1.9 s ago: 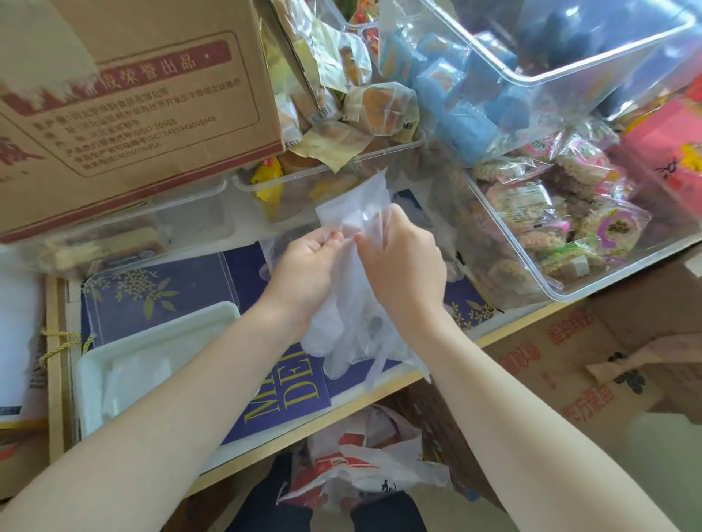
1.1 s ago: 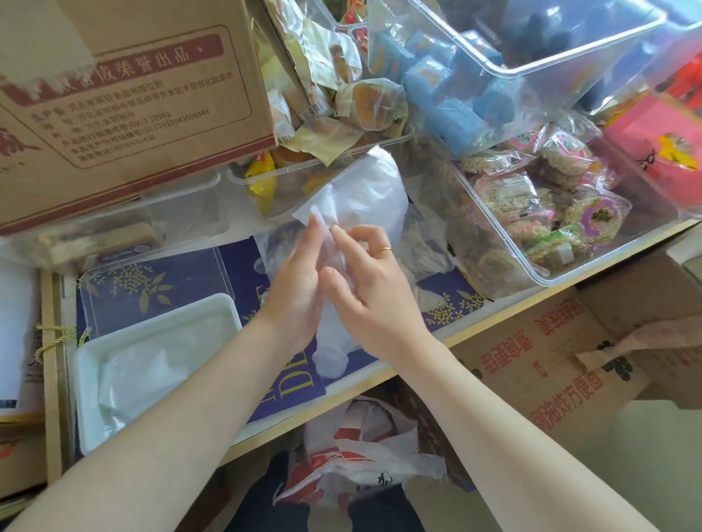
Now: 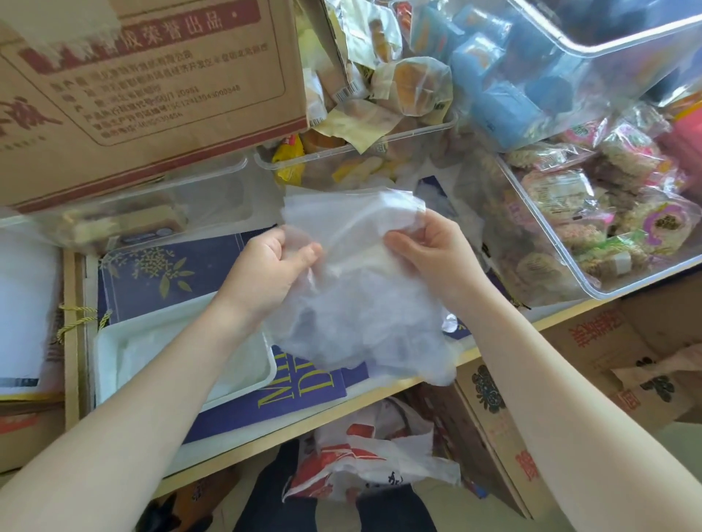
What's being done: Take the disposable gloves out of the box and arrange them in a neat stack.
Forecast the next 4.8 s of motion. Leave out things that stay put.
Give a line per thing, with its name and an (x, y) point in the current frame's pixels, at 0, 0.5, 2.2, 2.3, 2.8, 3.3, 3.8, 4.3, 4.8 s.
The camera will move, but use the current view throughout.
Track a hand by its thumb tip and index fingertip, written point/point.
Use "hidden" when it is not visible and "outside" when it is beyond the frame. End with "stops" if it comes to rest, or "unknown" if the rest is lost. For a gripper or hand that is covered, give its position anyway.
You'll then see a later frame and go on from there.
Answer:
stack of clear disposable gloves: (356, 280) (280, 299) (295, 278) (299, 283) (288, 288) (289, 282) (274, 267) (333, 307) (355, 338)
clear disposable glove: hidden (378, 272) (421, 308) (421, 289) (389, 286) (389, 286) (360, 337) (392, 316) hidden
left hand: (319, 243)/(318, 247) (245, 248)/(242, 251) (260, 244)/(263, 250) (269, 253)/(271, 259) (254, 255)/(256, 256) (257, 250)/(266, 258) (245, 227)/(255, 235) (330, 263)/(343, 274) (325, 297)/(365, 285)
right hand: (387, 232)/(384, 230) (368, 308)/(387, 265) (448, 238)/(440, 245) (450, 255)/(442, 258) (407, 260)/(426, 247) (331, 373)/(353, 299) (396, 310)/(416, 322) (373, 237)/(376, 245) (356, 259)/(369, 218)

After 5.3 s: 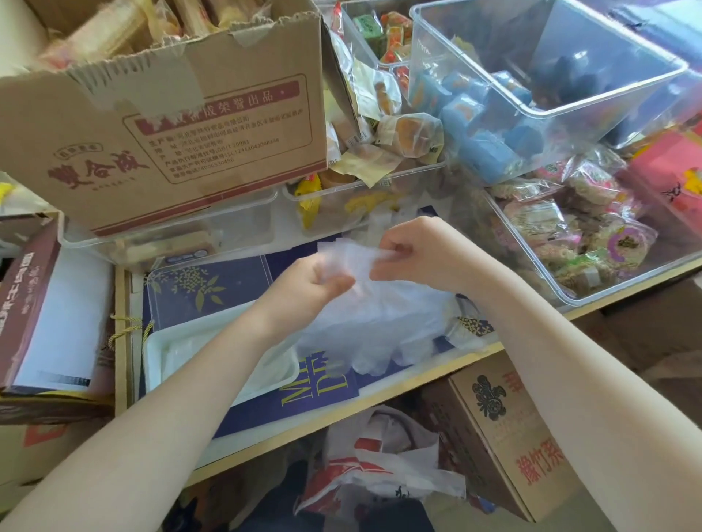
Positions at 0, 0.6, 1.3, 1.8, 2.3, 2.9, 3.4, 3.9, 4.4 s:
stack of clear disposable gloves: (373, 309) (354, 321) (366, 285) (365, 297) (385, 321) (387, 322) (396, 320) (403, 320) (397, 311)
clear disposable glove: hidden hidden hidden hidden hidden (345, 287) (356, 263) (388, 287) (378, 280)
left hand: (359, 275)/(362, 273) (336, 284)/(342, 273) (325, 308)/(328, 311) (327, 308)/(329, 315) (323, 307)/(326, 309) (314, 281)/(319, 286) (333, 238)/(333, 248) (341, 292)/(342, 307) (354, 279)/(333, 282)
right hand: (368, 269)/(398, 268) (369, 280)/(371, 286) (390, 259)/(387, 250) (392, 277)/(384, 281) (419, 296)/(419, 299) (419, 290)/(415, 294) (421, 297)/(428, 297) (439, 303)/(430, 302) (437, 299)/(430, 296)

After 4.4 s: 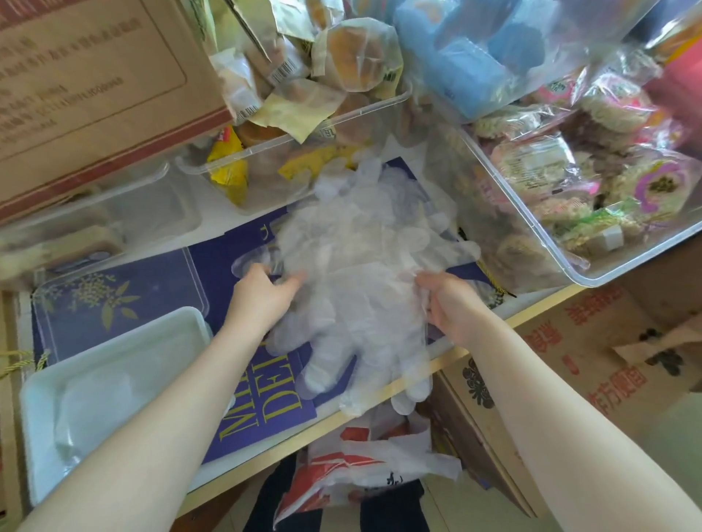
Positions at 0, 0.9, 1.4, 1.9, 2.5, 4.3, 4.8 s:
stack of clear disposable gloves: (362, 302) (365, 314) (365, 324) (365, 316) (363, 294) (186, 345) (230, 344)
clear disposable glove: (323, 274) (289, 264) (327, 344) hidden hidden hidden hidden
clear disposable glove: hidden hidden hidden hidden hidden (384, 305) (386, 285)
left hand: (301, 270)/(278, 273) (262, 246)/(271, 256) (341, 267)/(346, 276) (338, 246)/(333, 258) (335, 278)/(339, 275) (148, 280)/(149, 299) (183, 294)/(193, 307)
right hand: (412, 281)/(404, 276) (417, 294)/(399, 286) (414, 280)/(404, 279) (398, 261)/(384, 268) (393, 294)/(382, 292) (360, 258)/(353, 274) (408, 255)/(400, 263)

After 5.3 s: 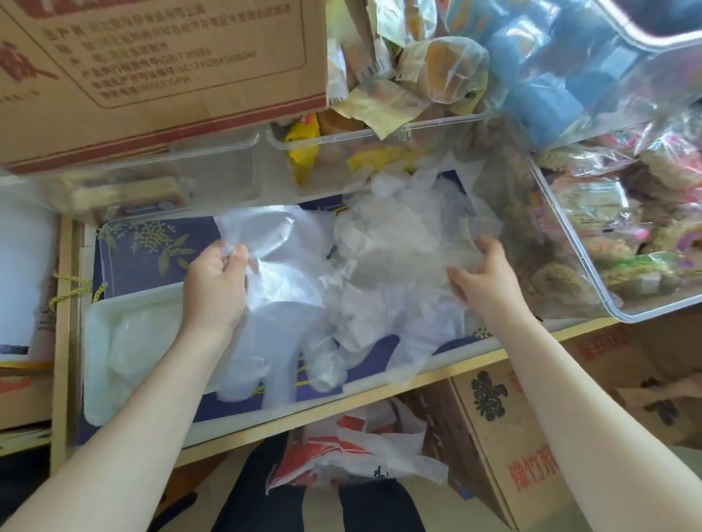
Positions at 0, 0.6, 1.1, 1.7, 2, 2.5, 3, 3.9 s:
stack of clear disposable gloves: (280, 296) (342, 264) (352, 298) (380, 286) (362, 273) (345, 334) (299, 296) (320, 296)
clear disposable glove: hidden hidden hidden hidden hidden (434, 237) (433, 242) (469, 251)
left hand: (240, 246)/(254, 264) (324, 223)/(346, 223) (338, 249)/(359, 260) (337, 249)/(343, 266) (319, 228)/(337, 227) (303, 275)/(308, 274) (264, 254)/(266, 252) (286, 254)/(293, 254)
right hand: (452, 267)/(475, 238) (377, 216)/(396, 240) (377, 211)/(396, 226) (384, 211)/(397, 153) (390, 259)/(391, 258) (372, 277)/(364, 267) (428, 256)/(435, 252) (459, 279)/(456, 275)

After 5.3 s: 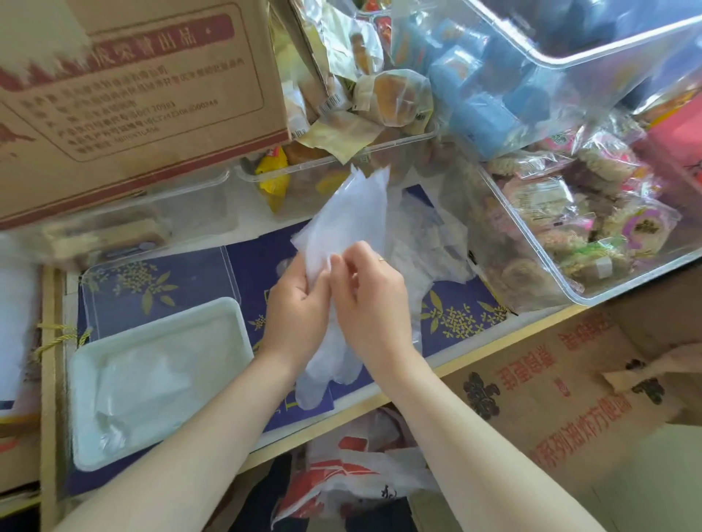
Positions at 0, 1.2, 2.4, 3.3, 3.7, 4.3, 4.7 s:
stack of clear disposable gloves: (342, 258) (335, 313) (360, 299) (376, 294) (373, 299) (370, 298) (366, 301)
left hand: (334, 257)/(339, 268) (308, 293)/(325, 292) (310, 290)/(314, 296) (305, 288)/(313, 291) (311, 313)/(318, 328) (324, 304)/(329, 322) (318, 317)/(299, 246)
right hand: (334, 256)/(342, 277) (371, 257)/(379, 259) (393, 251)/(395, 266) (411, 279)/(409, 272) (405, 279)/(411, 275) (403, 277)/(410, 290) (406, 277)/(412, 282)

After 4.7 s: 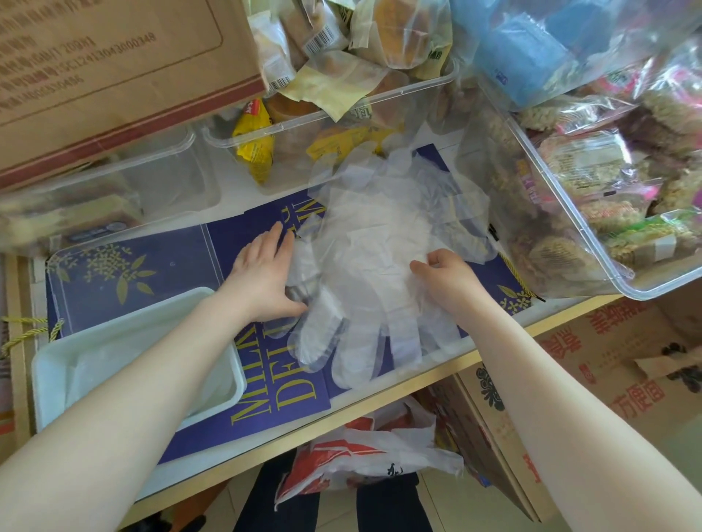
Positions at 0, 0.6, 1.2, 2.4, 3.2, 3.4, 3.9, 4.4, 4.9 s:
stack of clear disposable gloves: (367, 285) (352, 289) (376, 256) (373, 268) (351, 279) (339, 285) (328, 264) (293, 316) (164, 366)
left hand: (312, 306)/(290, 224) (296, 262)/(293, 263) (320, 276)/(336, 248) (292, 259)/(310, 252) (261, 264)/(290, 278) (255, 267)/(274, 282) (287, 240)/(283, 205) (249, 261)/(284, 248) (81, 323)/(182, 305)
right hand: (414, 259)/(421, 262) (384, 268)/(391, 264) (420, 260)/(402, 239) (411, 243)/(406, 239) (383, 249)/(376, 230) (382, 276)/(358, 263) (338, 255)/(361, 258) (302, 307)/(292, 275) (178, 344)/(160, 322)

